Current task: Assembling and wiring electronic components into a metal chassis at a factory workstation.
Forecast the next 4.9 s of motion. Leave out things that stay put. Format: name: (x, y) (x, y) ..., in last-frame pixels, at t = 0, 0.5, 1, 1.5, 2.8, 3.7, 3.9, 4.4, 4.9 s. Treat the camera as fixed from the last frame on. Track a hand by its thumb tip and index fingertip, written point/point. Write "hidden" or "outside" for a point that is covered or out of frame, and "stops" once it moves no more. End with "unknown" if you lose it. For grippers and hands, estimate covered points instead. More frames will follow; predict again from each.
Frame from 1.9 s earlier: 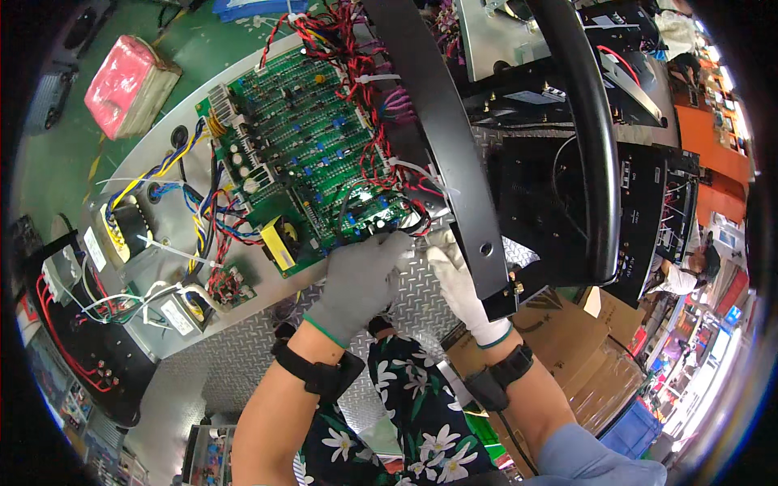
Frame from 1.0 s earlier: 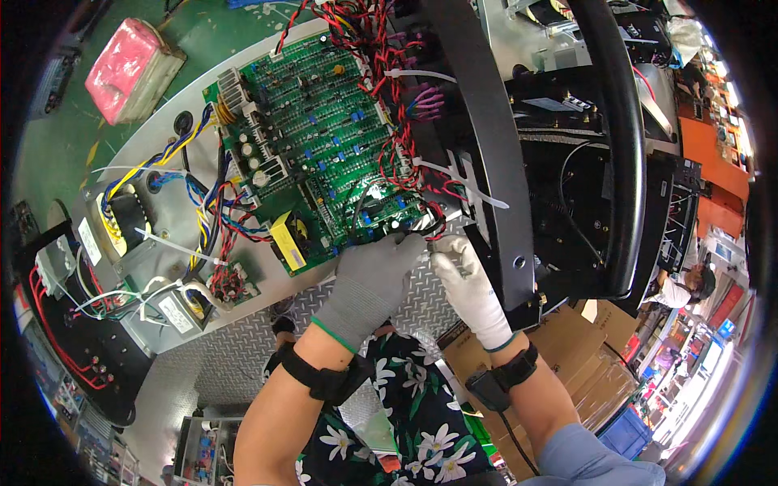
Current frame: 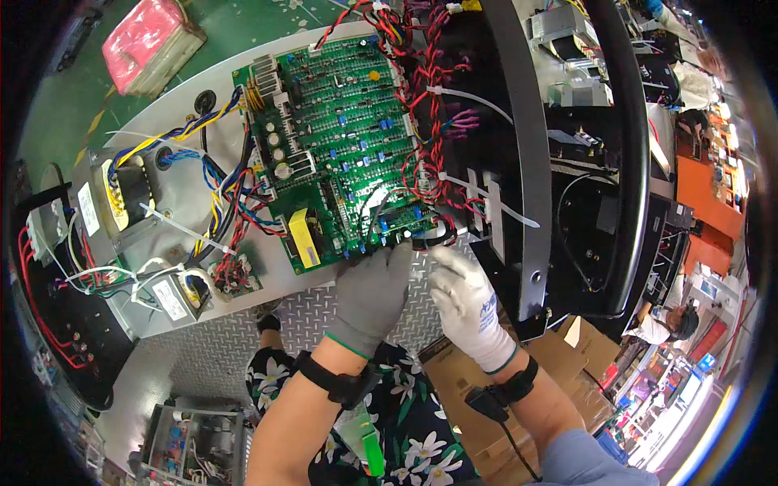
left hand: (398, 268)/(404, 242) (416, 263)/(419, 245) (410, 274)/(408, 258) (399, 259)/(392, 241) (386, 297)/(394, 252) (216, 428)/(211, 420) (200, 423)/(200, 420) (155, 411)/(156, 409) (191, 461)/(186, 458)
right hand: (434, 290)/(433, 279) (442, 282)/(438, 279) (446, 308)/(436, 304) (410, 348)/(399, 348) (442, 291)/(442, 267) (441, 415)/(441, 413) (451, 429)/(449, 426) (451, 461)/(451, 450) (420, 419)/(420, 409)

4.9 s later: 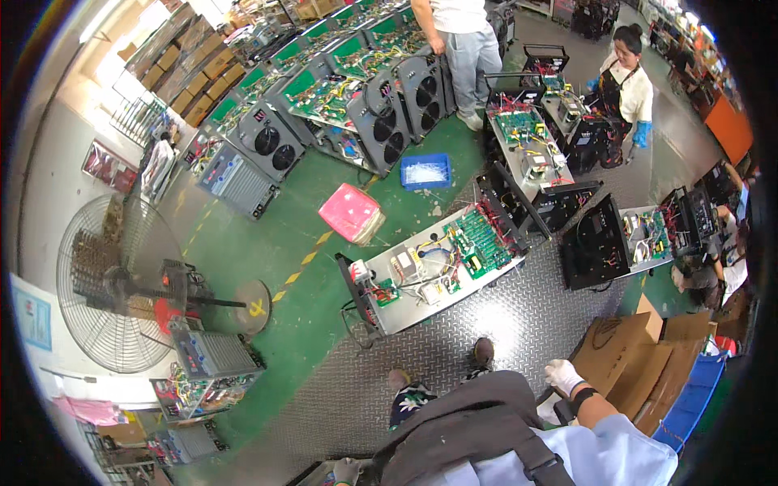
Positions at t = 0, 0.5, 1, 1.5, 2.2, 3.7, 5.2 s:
left hand: (362, 469)/(357, 469) (322, 443)/(319, 440) (233, 387)/(230, 385) (245, 290)/(245, 286) (361, 147)/(368, 138) (458, 130)/(452, 131) (473, 124)/(475, 125)
right hand: (545, 375)/(544, 372) (449, 394)/(454, 391) (412, 325)/(425, 322) (381, 294)/(391, 297) (347, 329)/(348, 344) (467, 237)/(466, 246) (384, 241)/(385, 250)

